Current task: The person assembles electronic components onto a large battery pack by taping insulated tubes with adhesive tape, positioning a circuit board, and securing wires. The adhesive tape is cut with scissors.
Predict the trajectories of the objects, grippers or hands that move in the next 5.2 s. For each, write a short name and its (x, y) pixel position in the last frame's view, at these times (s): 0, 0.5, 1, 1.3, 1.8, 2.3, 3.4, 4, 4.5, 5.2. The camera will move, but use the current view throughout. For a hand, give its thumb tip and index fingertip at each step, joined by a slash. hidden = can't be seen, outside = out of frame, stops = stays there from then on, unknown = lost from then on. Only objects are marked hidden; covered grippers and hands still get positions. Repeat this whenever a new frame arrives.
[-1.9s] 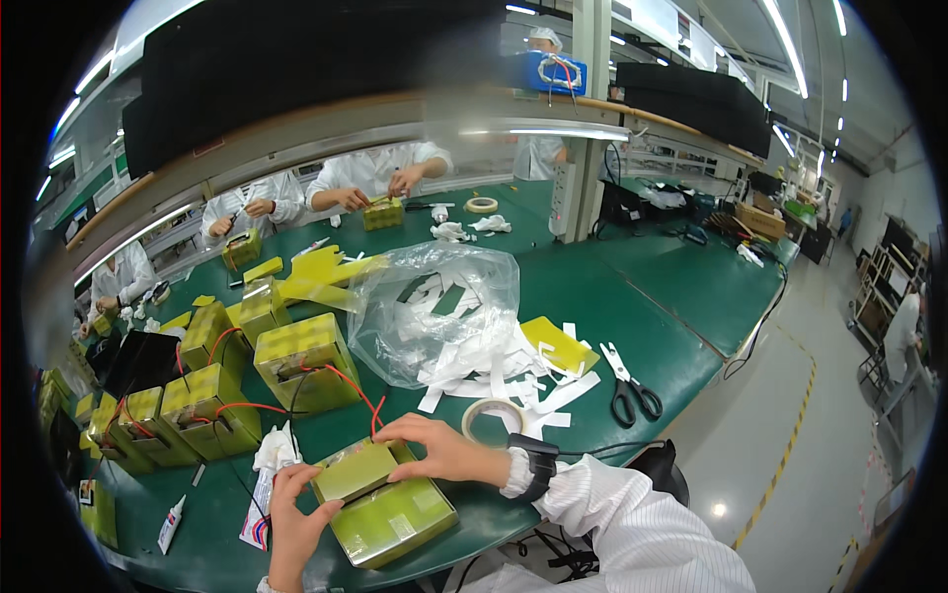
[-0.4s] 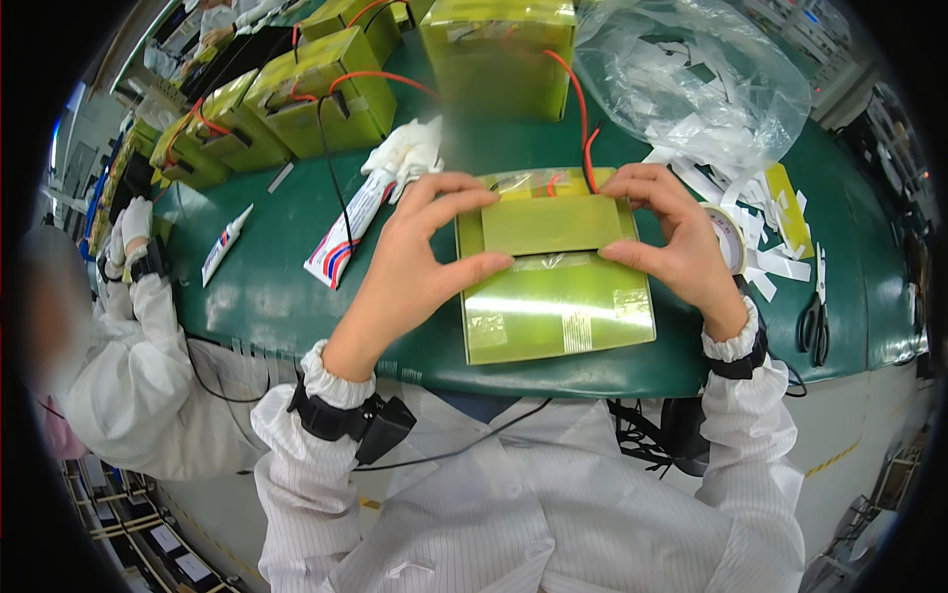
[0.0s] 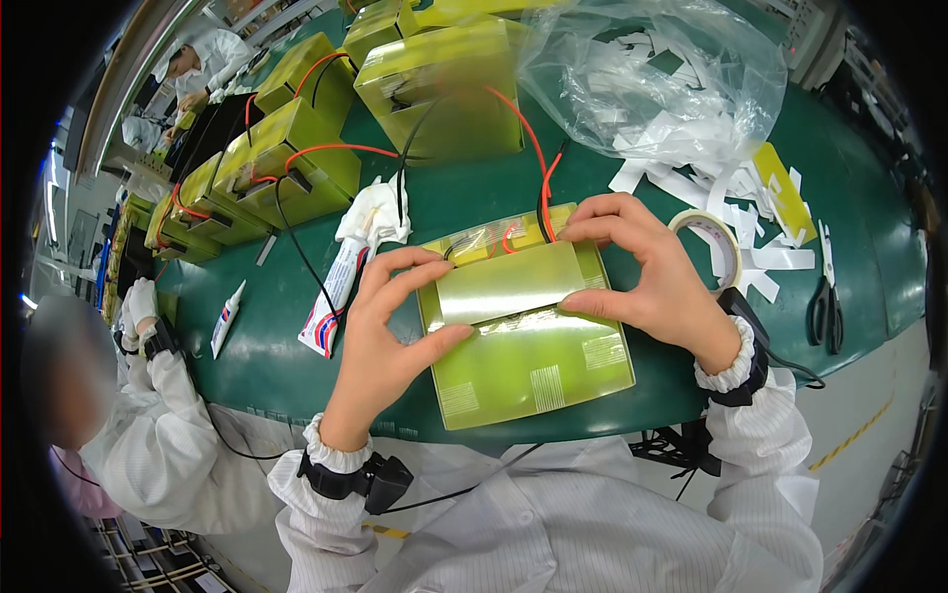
small yellow-green insulation plate: (510, 283) (510, 286) (510, 287) (513, 286) (515, 295) (514, 287) (570, 265) (563, 314) (543, 338) (530, 338)
left hand: (461, 332)/(446, 270) (463, 332)/(447, 275) (461, 334)/(447, 273) (455, 342)/(447, 274) (460, 357)/(448, 276) (471, 350)/(470, 267) (539, 300)/(516, 247) (537, 338)/(525, 333) (516, 388)/(508, 355) (495, 388)/(500, 355)
right hand: (576, 306)/(571, 239) (578, 304)/(578, 243) (577, 306)/(578, 229) (576, 308)/(579, 234) (582, 319)/(577, 266) (576, 311)/(591, 237) (606, 290)/(620, 203) (601, 305)/(600, 212) (595, 333)/(584, 232) (593, 222)/(557, 196)

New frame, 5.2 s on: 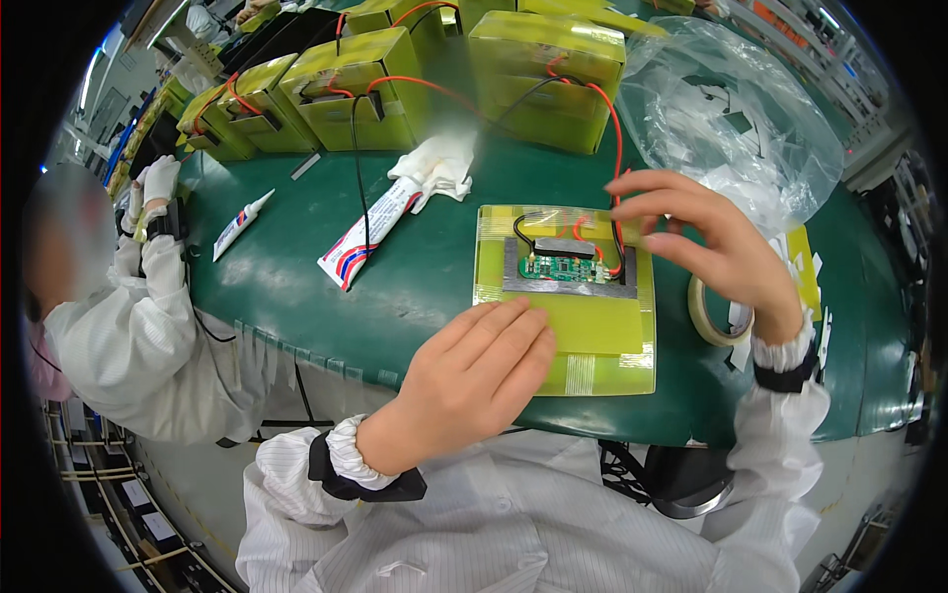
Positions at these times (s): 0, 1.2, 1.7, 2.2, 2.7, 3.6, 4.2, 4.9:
small yellow-green insulation plate: (575, 323) (570, 273) (569, 275) (562, 275) (573, 272) (575, 272) (591, 274) (605, 283)
left hand: (525, 364)/(543, 332) (525, 259)/(516, 239) (531, 253)/(520, 234) (523, 283)/(521, 248) (590, 391)/(612, 295) (557, 299)/(565, 237) (575, 301)/(572, 240) (633, 289)/(594, 240)
right hand: (658, 237)/(634, 204) (581, 235)/(599, 222) (631, 236)/(640, 207) (628, 312)/(638, 277) (665, 250)/(649, 225) (625, 241)/(620, 228) (630, 243)/(635, 226) (630, 235)/(637, 226)

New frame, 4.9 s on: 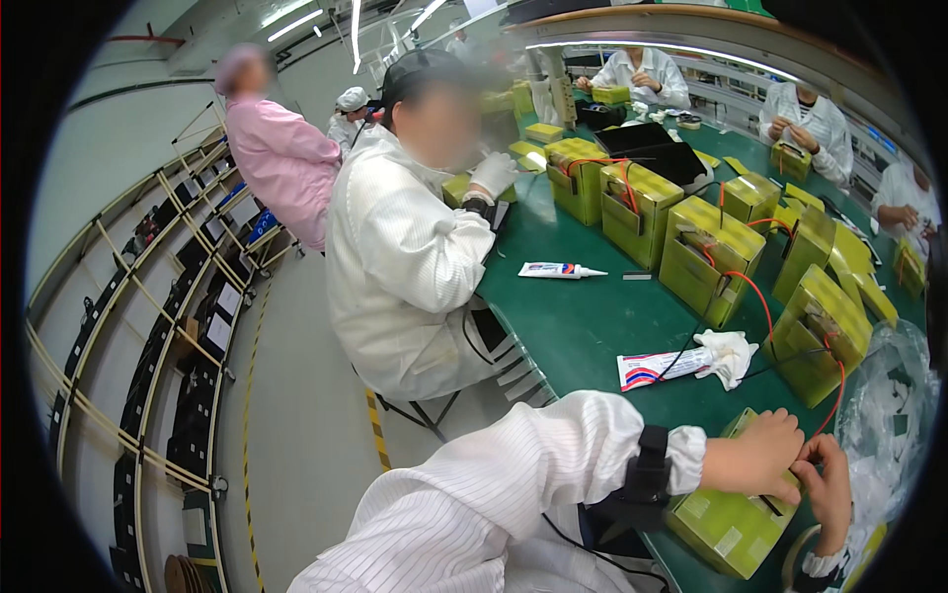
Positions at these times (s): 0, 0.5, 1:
small yellow-green insulation plate: (763, 491) (760, 470) (760, 470)
left hand: (775, 503)/(776, 458) (752, 361)/(756, 345) (691, 217)/(690, 234)

